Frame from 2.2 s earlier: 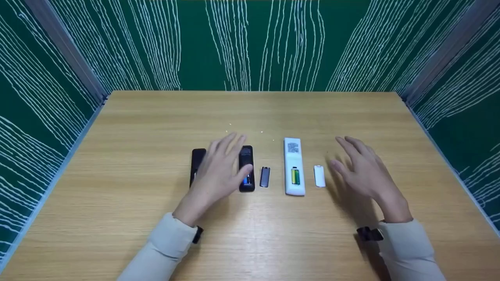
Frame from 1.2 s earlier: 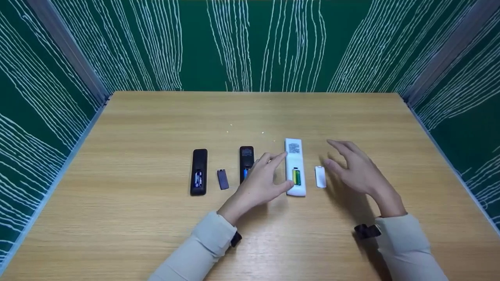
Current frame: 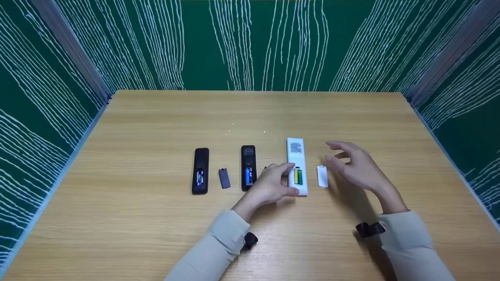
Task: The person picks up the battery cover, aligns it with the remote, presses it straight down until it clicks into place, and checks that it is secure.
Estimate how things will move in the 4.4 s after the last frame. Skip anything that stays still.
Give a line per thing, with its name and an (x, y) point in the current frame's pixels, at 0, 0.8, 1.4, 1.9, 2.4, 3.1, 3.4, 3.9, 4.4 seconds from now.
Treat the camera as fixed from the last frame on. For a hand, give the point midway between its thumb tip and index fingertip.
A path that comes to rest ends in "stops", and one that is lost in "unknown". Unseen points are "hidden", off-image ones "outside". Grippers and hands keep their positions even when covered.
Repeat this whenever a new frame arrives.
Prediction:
right hand: (335, 149) (335, 147) (332, 151) (333, 158) (330, 164) (332, 168) (331, 169) (331, 167) (331, 163)

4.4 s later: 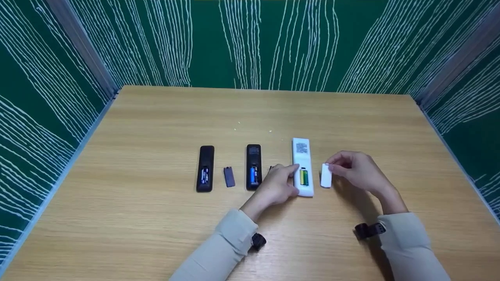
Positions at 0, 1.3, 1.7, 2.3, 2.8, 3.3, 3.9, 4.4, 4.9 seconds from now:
white battery cover: (326, 176) (312, 168) (308, 170) (306, 172) stops
right hand: (338, 164) (325, 157) (321, 159) (319, 162) (318, 163) stops

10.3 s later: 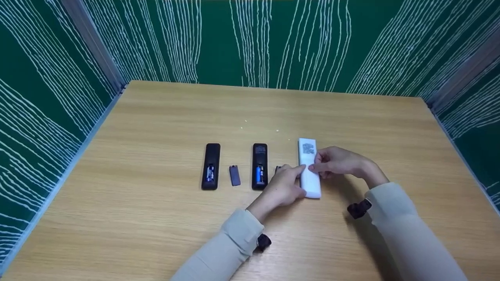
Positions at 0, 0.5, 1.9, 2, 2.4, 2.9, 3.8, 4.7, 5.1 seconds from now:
right hand: (323, 168) (327, 170) (326, 173) (326, 173) (327, 175) (327, 180) (327, 179) (327, 174) (326, 173)

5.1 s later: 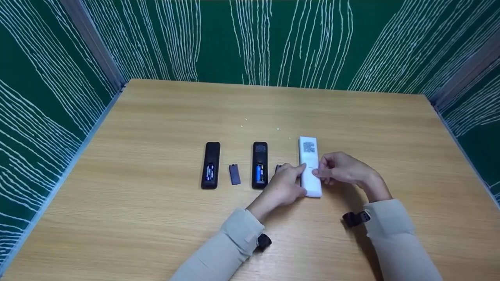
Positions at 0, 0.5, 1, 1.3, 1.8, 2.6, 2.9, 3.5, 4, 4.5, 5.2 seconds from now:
left hand: (315, 176) (315, 177) (315, 177) (314, 176) (315, 174) (309, 155) (301, 147) (276, 149) (272, 158) (270, 163) (269, 168)
right hand: (327, 172) (328, 175) (328, 178) (328, 179) (328, 175) (328, 161) (325, 157) (316, 154) (300, 153) (292, 155) (291, 154)

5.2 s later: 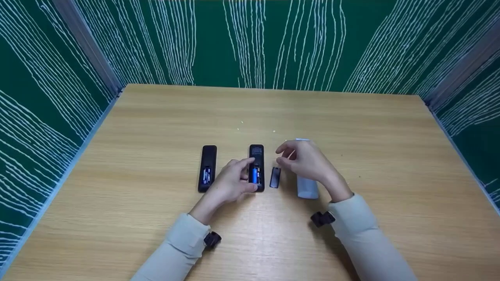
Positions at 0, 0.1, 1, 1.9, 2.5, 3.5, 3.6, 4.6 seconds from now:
right hand: (287, 156) (288, 155) (288, 156) (286, 166) (286, 168) (287, 169) (287, 169) (285, 163)

